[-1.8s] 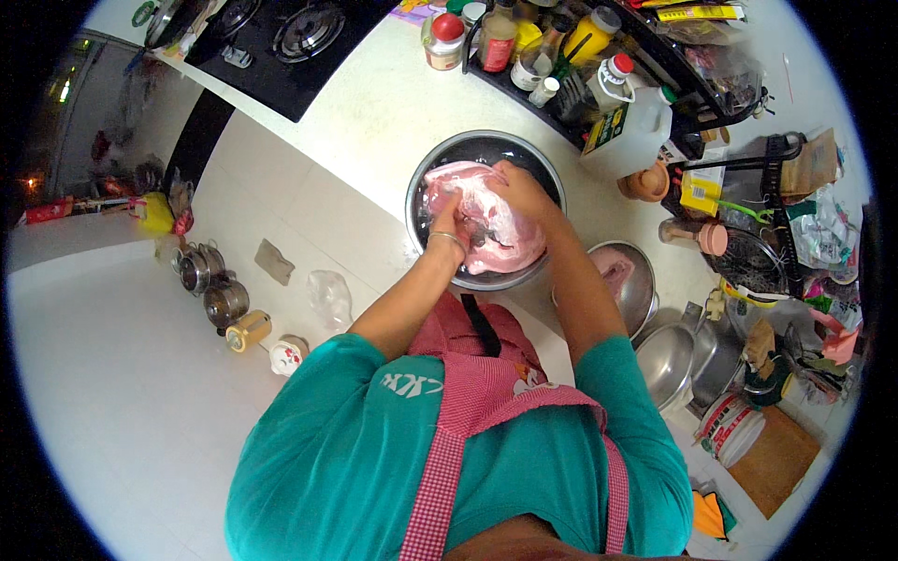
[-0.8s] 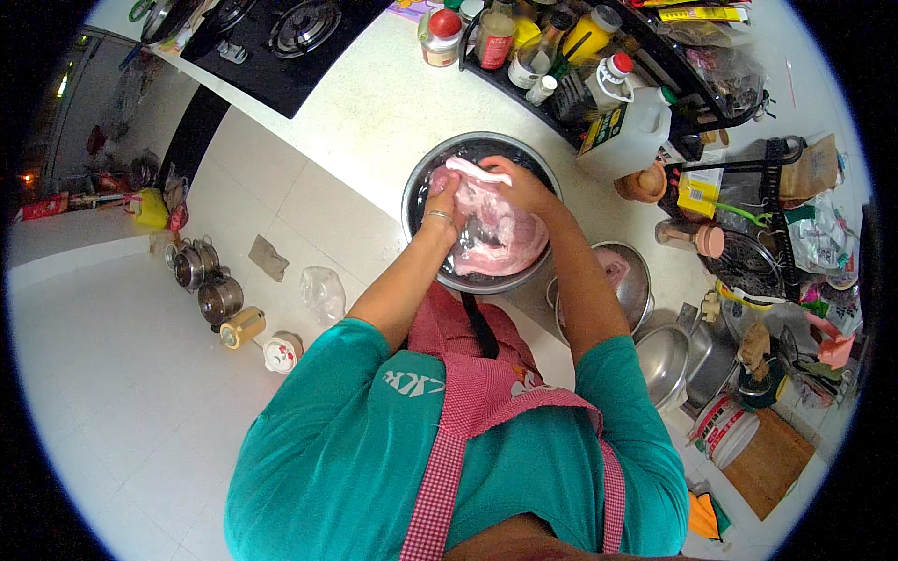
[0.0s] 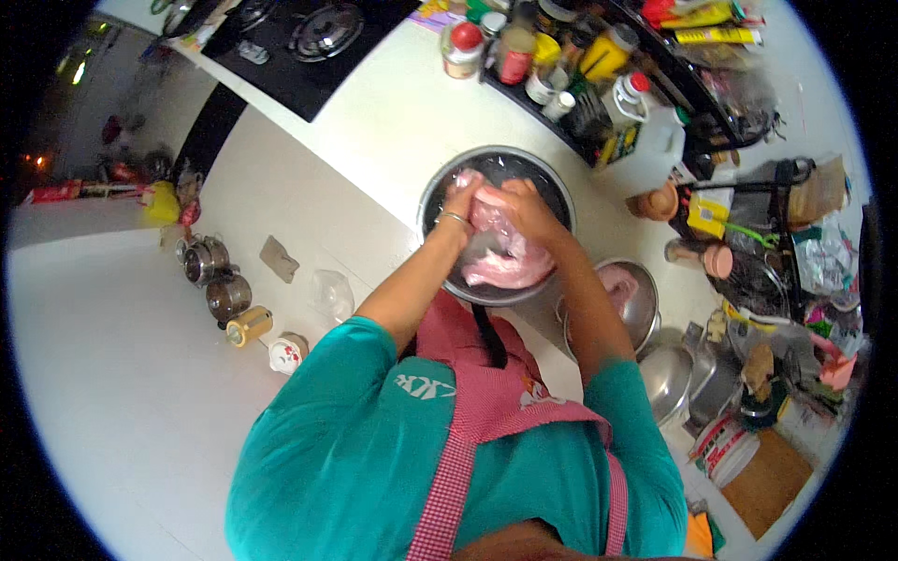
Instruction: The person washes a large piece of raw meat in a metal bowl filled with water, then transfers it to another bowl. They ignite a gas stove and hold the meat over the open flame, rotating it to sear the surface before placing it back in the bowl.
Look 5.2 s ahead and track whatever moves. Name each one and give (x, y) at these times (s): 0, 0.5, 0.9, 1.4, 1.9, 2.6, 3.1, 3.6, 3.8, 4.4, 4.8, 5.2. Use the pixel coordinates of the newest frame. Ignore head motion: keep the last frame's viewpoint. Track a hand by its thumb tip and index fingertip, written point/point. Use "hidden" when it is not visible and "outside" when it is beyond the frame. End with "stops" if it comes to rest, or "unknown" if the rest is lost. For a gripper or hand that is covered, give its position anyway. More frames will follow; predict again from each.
large piece of raw pork: (502, 241) (503, 234) (502, 240) (494, 240) (470, 212) (459, 183) (459, 186) (454, 176) (455, 165) (451, 143) (442, 140) (441, 139)
left hand: (483, 178)/(479, 180) (482, 192)/(472, 197) (484, 201)/(480, 183) (476, 201)/(475, 184) (451, 176)/(452, 163) (445, 161)/(434, 142) (449, 146)/(459, 156) (430, 155)/(436, 148) (433, 173)/(441, 138) (437, 162)/(443, 119) (440, 167)/(448, 110) (426, 132)/(433, 83)
right hand: (503, 204)/(491, 195) (521, 225)/(527, 195) (518, 202)/(523, 200) (504, 224)/(517, 189) (488, 228)/(521, 195) (464, 202)/(490, 187) (454, 194)/(475, 160) (455, 190)/(458, 143) (457, 187)/(459, 133) (451, 148)/(464, 86) (434, 137)/(459, 71) (451, 134)/(475, 75)

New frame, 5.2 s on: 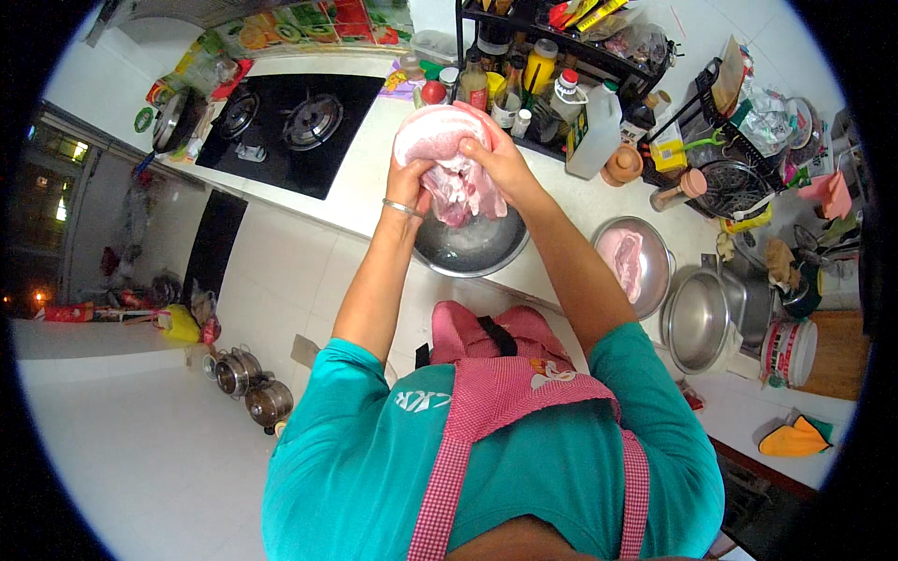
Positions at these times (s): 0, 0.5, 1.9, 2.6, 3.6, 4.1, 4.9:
large piece of raw pork: (449, 160) (445, 143) (459, 169) (458, 172) (468, 176) (469, 176) (468, 162)
left hand: (436, 160)/(426, 125) (430, 140)/(417, 109) (451, 165)/(455, 147) (446, 139)/(459, 135) (431, 122)/(463, 123) (426, 123)/(462, 121) (438, 127)/(447, 122)
right hand: (459, 145)/(457, 105) (503, 172)/(481, 164) (496, 168)/(476, 165) (495, 170)/(496, 159) (482, 130)/(476, 125) (490, 126)/(478, 121) (461, 159)/(469, 123)

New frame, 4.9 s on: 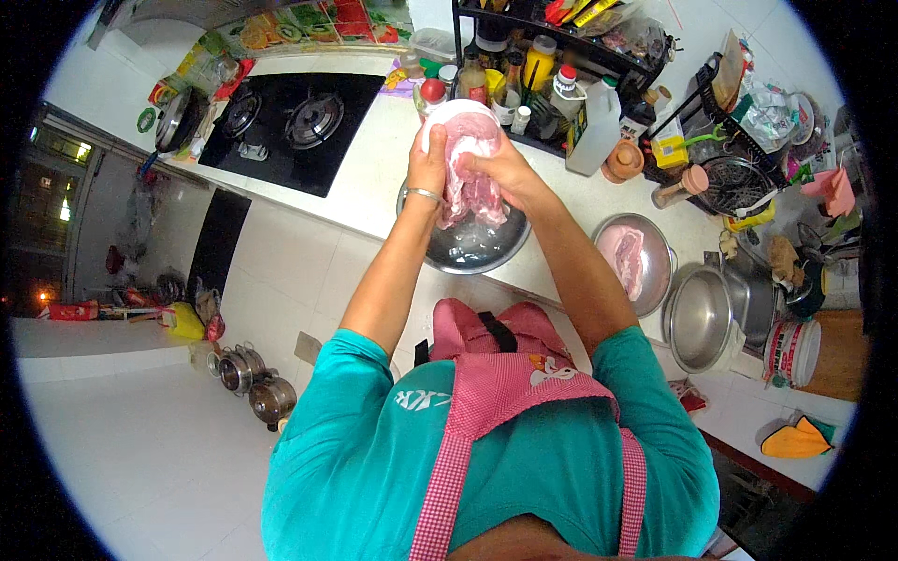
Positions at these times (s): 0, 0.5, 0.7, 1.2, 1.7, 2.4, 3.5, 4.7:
large piece of raw pork: (466, 158) (465, 155) (465, 155) (468, 155) (475, 147) (451, 148) (431, 139) (445, 136)
left hand: (436, 123)/(446, 119) (430, 114)/(442, 119) (430, 112)/(445, 119) (429, 114)/(448, 123) (455, 144)/(450, 119) (466, 171)/(457, 143) (438, 147)/(442, 137) (443, 145)/(453, 139)
right hand: (459, 155)/(467, 120) (457, 144)/(464, 123) (458, 143)/(463, 125) (463, 143)/(464, 128) (478, 135)/(478, 116) (439, 128)/(444, 101) (453, 203)/(464, 165) (464, 206)/(476, 177)

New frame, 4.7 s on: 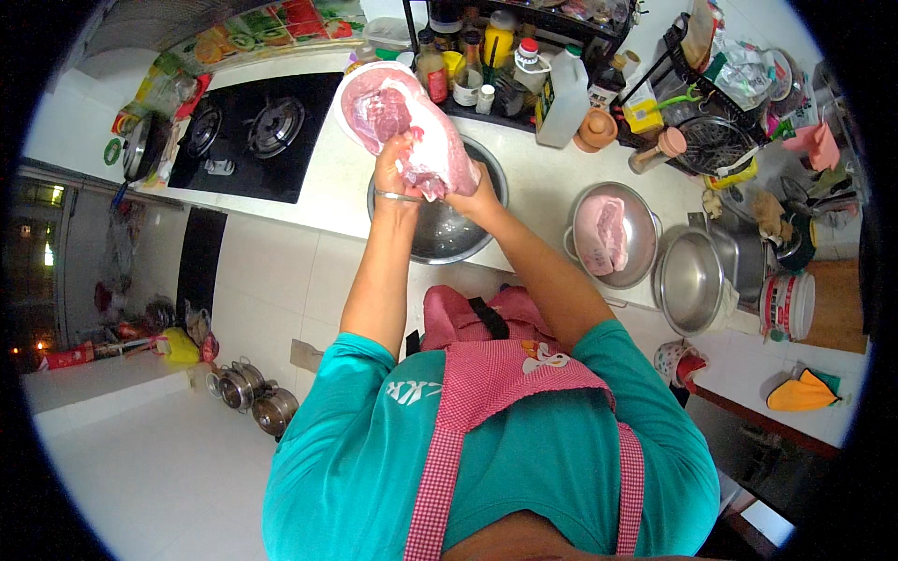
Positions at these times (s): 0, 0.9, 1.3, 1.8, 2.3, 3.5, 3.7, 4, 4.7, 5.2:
large piece of raw pork: (404, 126) (380, 134) (390, 120) (401, 115) (407, 113) (473, 101) (472, 97) (464, 101) (464, 106) (532, 149)
left hand: (403, 136)/(412, 128) (396, 142)/(399, 126) (414, 141)/(404, 116) (419, 139)/(404, 106) (420, 140)/(408, 106) (465, 182)/(454, 151) (466, 179)/(451, 144) (463, 181)/(444, 142) (454, 177)/(443, 154) (449, 210)/(447, 179)
right hand: (434, 195)/(443, 163) (468, 200)/(460, 138) (419, 192)/(433, 113) (415, 187)/(435, 112) (423, 191)/(427, 128) (465, 109)/(463, 90) (461, 110)/(460, 89) (455, 116)/(454, 93) (452, 120)/(450, 100) (542, 172)/(539, 152)

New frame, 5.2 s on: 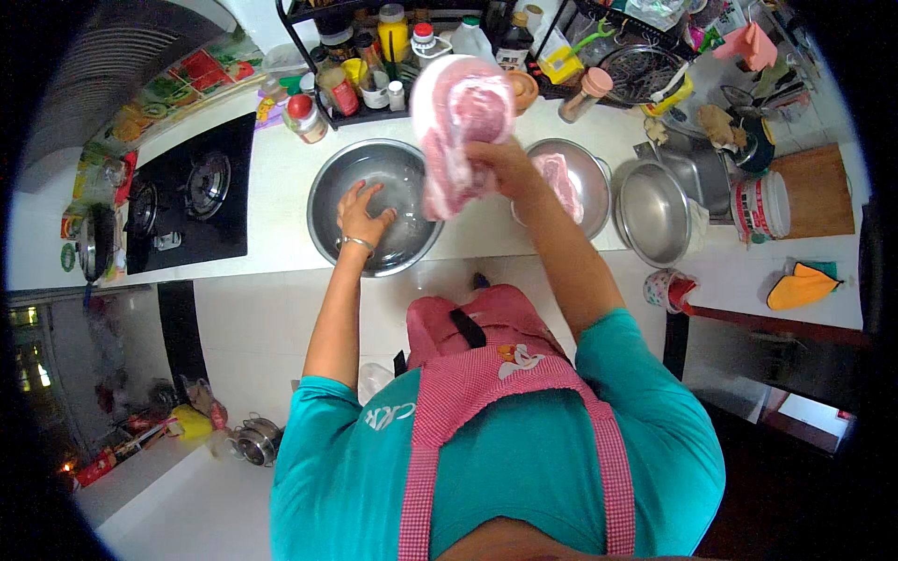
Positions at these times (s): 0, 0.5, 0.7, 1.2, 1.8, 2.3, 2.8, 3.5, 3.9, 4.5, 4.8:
large piece of raw pork: (462, 129) (541, 194) (539, 198) (312, 210) (312, 210) (312, 210) (312, 210) (285, 187) (282, 190) (261, 166) (270, 181)
steel colander bowl with two handles: (564, 189) (570, 192) (561, 191) (557, 193) (457, 185) (259, 237) (280, 204) (260, 195) stops
left hand: (392, 215)/(380, 186) (519, 207)/(504, 184) (523, 200)/(502, 182) (517, 216)/(511, 207) (424, 239)/(418, 226) (254, 278)/(252, 266) (271, 236)/(272, 229) (252, 241)/(258, 228) (234, 242)/(241, 234) (271, 200)/(274, 161) (277, 199)/(279, 181)
right hand: (467, 155)/(460, 134) (558, 207)/(562, 195) (569, 200)/(585, 192) (589, 232)/(584, 228) (526, 201)/(523, 188) (320, 238)/(319, 231) (315, 218)/(319, 215) (256, 213)/(269, 181) (266, 195)/(282, 176) (194, 166)/(222, 131) (242, 185)/(257, 158)

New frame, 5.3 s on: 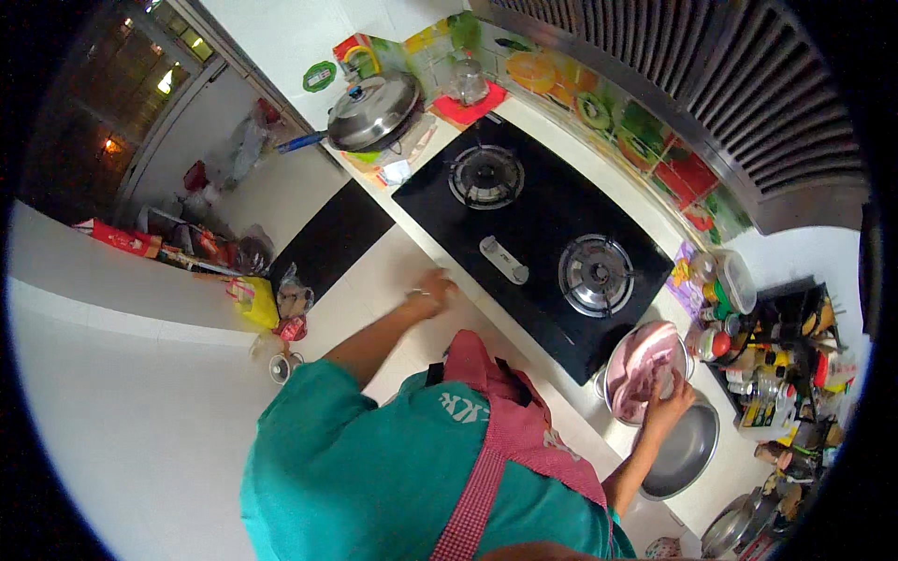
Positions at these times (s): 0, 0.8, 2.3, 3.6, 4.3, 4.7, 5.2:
left hand: (443, 300)/(448, 284) (348, 90)/(345, 89) (303, 104)/(305, 99) (325, 216)/(329, 209) (331, 225)/(335, 218) stops
right hand: (660, 382)/(675, 372) (562, 281)/(565, 276) (503, 255)/(506, 257) (498, 252)/(495, 248) stops

